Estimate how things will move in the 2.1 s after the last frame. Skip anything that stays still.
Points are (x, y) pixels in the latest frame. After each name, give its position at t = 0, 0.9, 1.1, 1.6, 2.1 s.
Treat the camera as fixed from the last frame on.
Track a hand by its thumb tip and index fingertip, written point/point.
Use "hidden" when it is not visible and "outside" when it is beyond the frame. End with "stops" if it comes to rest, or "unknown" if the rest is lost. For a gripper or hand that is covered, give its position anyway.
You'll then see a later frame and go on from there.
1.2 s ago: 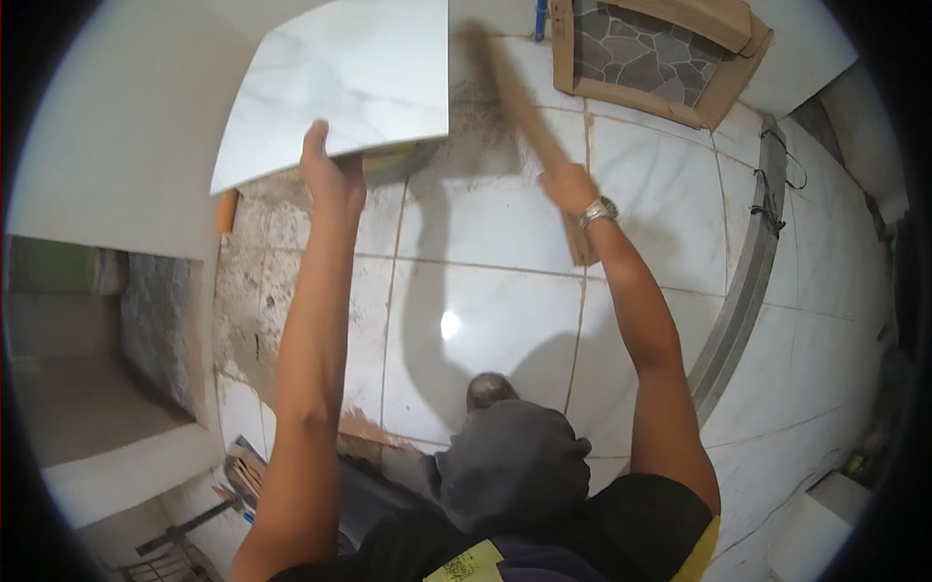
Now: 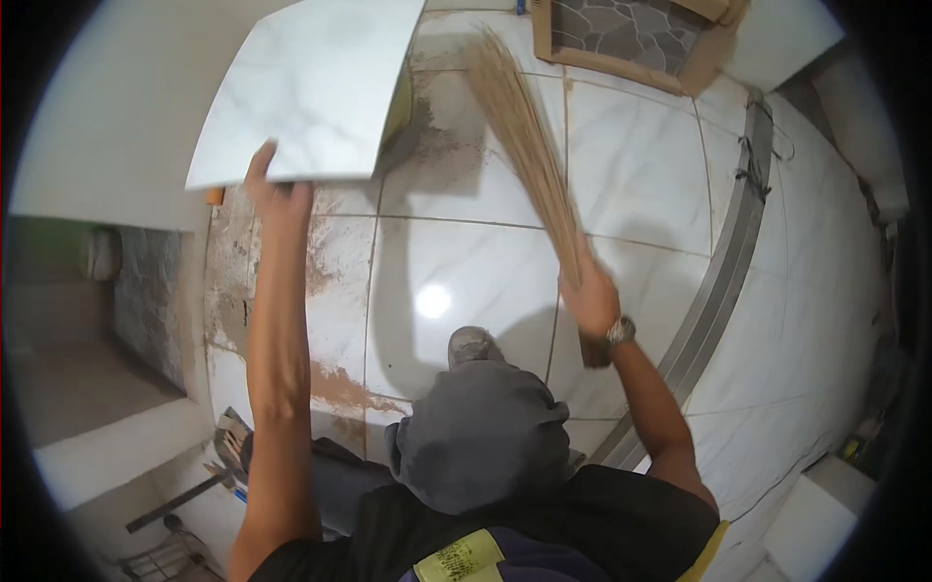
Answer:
white marble-pattern tile: (313, 87) (295, 242) (306, 232) (300, 239) (300, 236)
brown stick broom: (546, 189) (418, 112) (456, 89) (396, 97) (527, 96)
left hand: (297, 147)/(287, 129) (240, 370)/(248, 335) (249, 362)/(263, 326) (244, 364)/(256, 325) (244, 362)/(257, 323)
right hand: (567, 277)/(585, 227) (437, 138)/(442, 106) (448, 116)/(465, 88) (424, 150)/(413, 123) (556, 146)/(551, 111)

